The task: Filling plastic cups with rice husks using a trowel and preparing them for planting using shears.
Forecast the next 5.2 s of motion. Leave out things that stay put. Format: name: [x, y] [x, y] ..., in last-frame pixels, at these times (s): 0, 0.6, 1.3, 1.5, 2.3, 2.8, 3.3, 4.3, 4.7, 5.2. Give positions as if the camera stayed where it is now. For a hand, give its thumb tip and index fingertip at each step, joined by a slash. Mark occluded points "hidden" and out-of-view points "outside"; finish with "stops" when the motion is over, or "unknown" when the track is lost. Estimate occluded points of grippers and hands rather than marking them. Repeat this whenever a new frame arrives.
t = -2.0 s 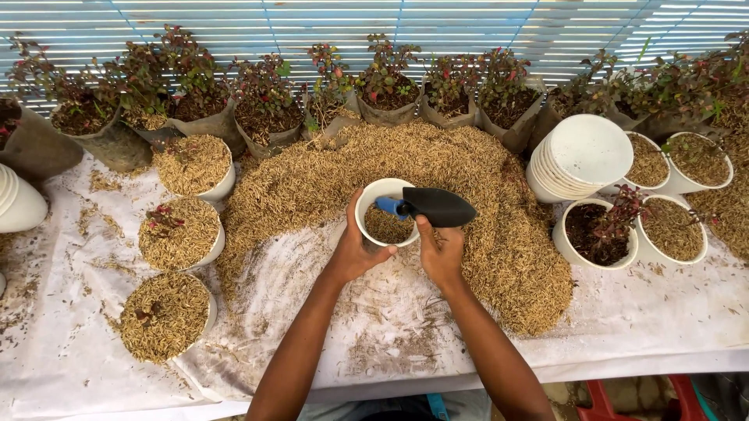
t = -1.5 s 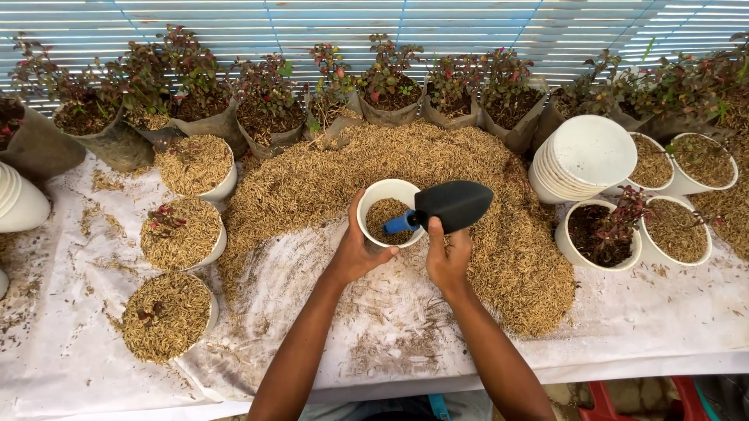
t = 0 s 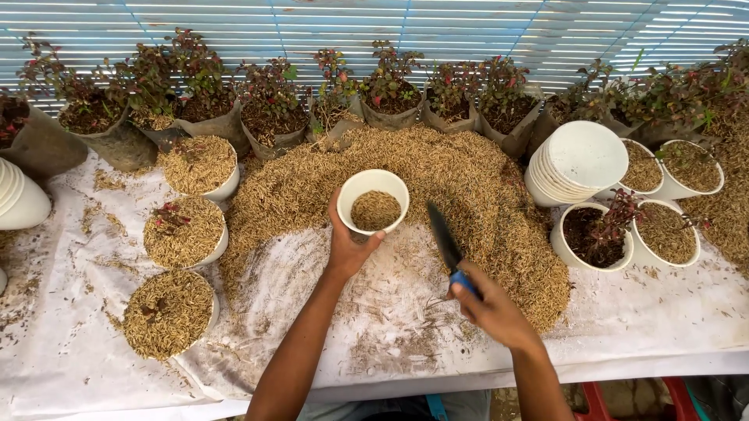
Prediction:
white plastic cup: [373, 203] [369, 203] [387, 215] [394, 218] [395, 219] [403, 222] [393, 217] stops
black trowel with blue handle: [451, 250] [427, 237] [452, 223] [451, 222] [431, 184] [465, 180] [466, 196] [448, 201] [463, 203] [440, 204]
left hand: [384, 235]/[337, 189] [379, 233]/[329, 191] [393, 250]/[353, 194] [397, 255]/[361, 196] [402, 252]/[367, 190] [406, 262]/[374, 195] [400, 248]/[364, 191] stops
right hand: [454, 289]/[445, 277] [435, 260]/[430, 242] [461, 253]/[460, 235] [462, 252]/[461, 232] [447, 211]/[441, 195] [446, 203]/[453, 186] [447, 209]/[448, 203] [429, 211]/[426, 214] [440, 208]/[433, 212] [422, 209]/[421, 205]

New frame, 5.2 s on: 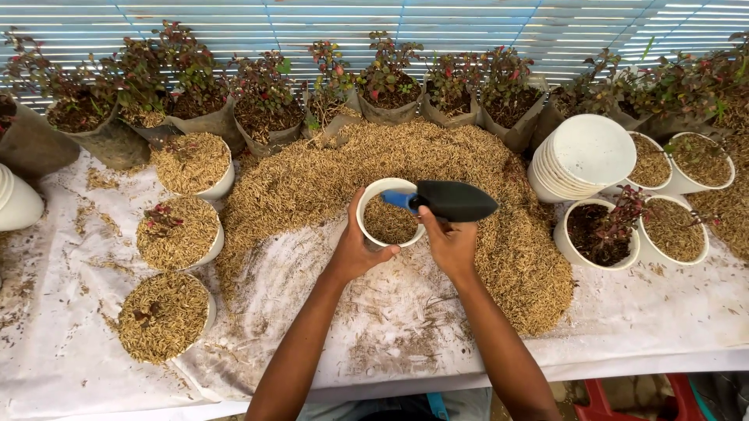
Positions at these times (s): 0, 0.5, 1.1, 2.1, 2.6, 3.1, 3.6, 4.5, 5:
black trowel with blue handle: [440, 201] [434, 206] [458, 201] [446, 205] [436, 210] [462, 202] [478, 199] [445, 262] [443, 266]
left hand: [400, 249]/[361, 186] [402, 250]/[362, 187] [399, 250]/[360, 188] [398, 248]/[358, 187] [399, 250]/[359, 188] [397, 247]/[359, 186] [398, 250]/[361, 193] [409, 250]/[396, 224] [407, 248]/[396, 224]
right hand: [422, 207]/[421, 202] [424, 220]/[419, 227] [438, 206]/[431, 209] [425, 214]/[419, 219] [418, 218]/[417, 210] [439, 212]/[432, 213] [482, 198]/[478, 192] [447, 290]/[448, 266] [522, 205]/[527, 192]

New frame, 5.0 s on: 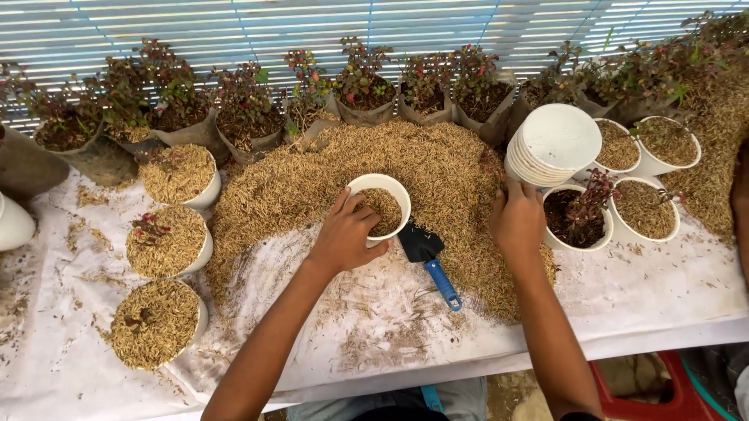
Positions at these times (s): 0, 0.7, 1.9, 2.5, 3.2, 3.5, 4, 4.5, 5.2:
small seedling with reddish leaves: hidden [486, 164] [388, 194] [378, 191] stops
left hand: [390, 242]/[379, 220] [393, 248]/[383, 217] [379, 219]/[375, 212] [361, 213]/[362, 210] [369, 218]/[369, 213] [370, 222]/[368, 219] [380, 205]/[373, 194] stops
right hand: [498, 194]/[503, 181] [484, 179]/[475, 184] [384, 202]/[385, 195] [378, 204]/[380, 194] [381, 207]/[384, 195] [376, 207]/[377, 195] [380, 204]/[379, 188] [394, 205]/[394, 188] [429, 276]/[441, 262]

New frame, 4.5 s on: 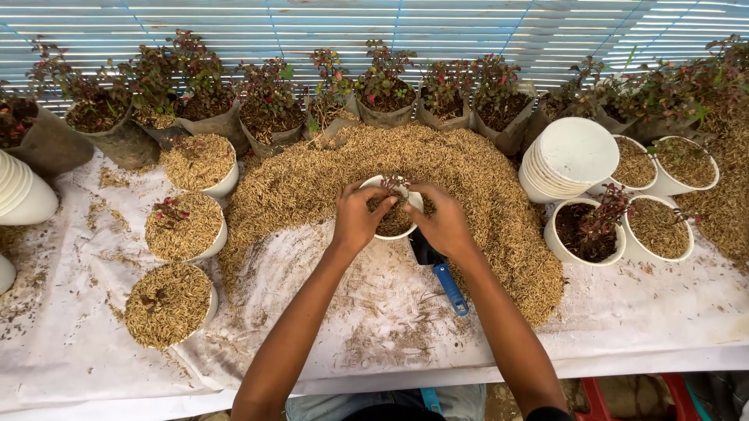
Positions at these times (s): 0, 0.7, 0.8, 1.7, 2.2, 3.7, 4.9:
black trowel with blue handle: [435, 261] [438, 256] [440, 256] [455, 208] [468, 219] [433, 201] [433, 215]
right hand: [407, 207]/[409, 190] [438, 279]/[450, 266] [440, 280]/[450, 270] [466, 239]/[473, 224] [477, 249]/[485, 238] [446, 234]/[450, 215] [434, 236]/[438, 223]

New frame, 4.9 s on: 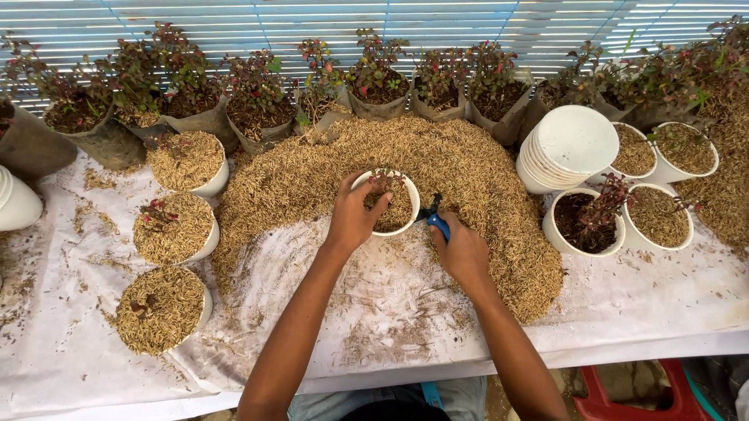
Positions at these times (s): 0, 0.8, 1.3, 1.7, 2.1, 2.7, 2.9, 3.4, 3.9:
black trowel with blue handle: [429, 212] [437, 194] [427, 204] [428, 202] [453, 223] [427, 216] [439, 211] [435, 188] [429, 202]
right hand: [431, 232]/[435, 219] [454, 225]/[456, 204] [444, 235]/[443, 211] [445, 234]/[444, 209] [459, 258]/[466, 250] [428, 239]/[432, 226] [445, 237]/[451, 225] [452, 222]/[456, 200] [448, 234]/[451, 216]

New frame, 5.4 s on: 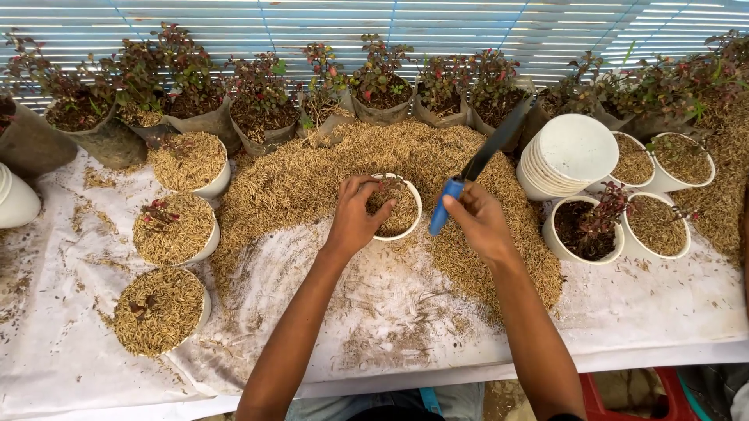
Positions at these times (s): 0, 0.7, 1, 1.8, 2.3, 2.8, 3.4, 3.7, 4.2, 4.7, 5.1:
black trowel with blue handle: [477, 164] [450, 172] [485, 176] [454, 214] [483, 204] [520, 200] [447, 237] [449, 260] [427, 215] [451, 212] [442, 247]
left hand: [392, 203]/[383, 193] [393, 204]/[385, 198] [392, 204]/[385, 198] [394, 203]/[387, 197] [389, 201]/[384, 186] [385, 214]/[384, 194] [387, 236]/[383, 214] [375, 245]/[375, 223] [368, 240]/[370, 238] [367, 237]/[370, 220] [340, 219]/[344, 201]
right hand: [445, 204]/[444, 192] [400, 178]/[402, 177] [428, 173]/[431, 175] [400, 214]/[410, 215] [423, 199]/[427, 203] [460, 190]/[462, 203] [454, 272]/[457, 265] [466, 291]/[463, 275] [433, 233]/[436, 222] [464, 241]/[465, 224] [467, 277]/[460, 257]

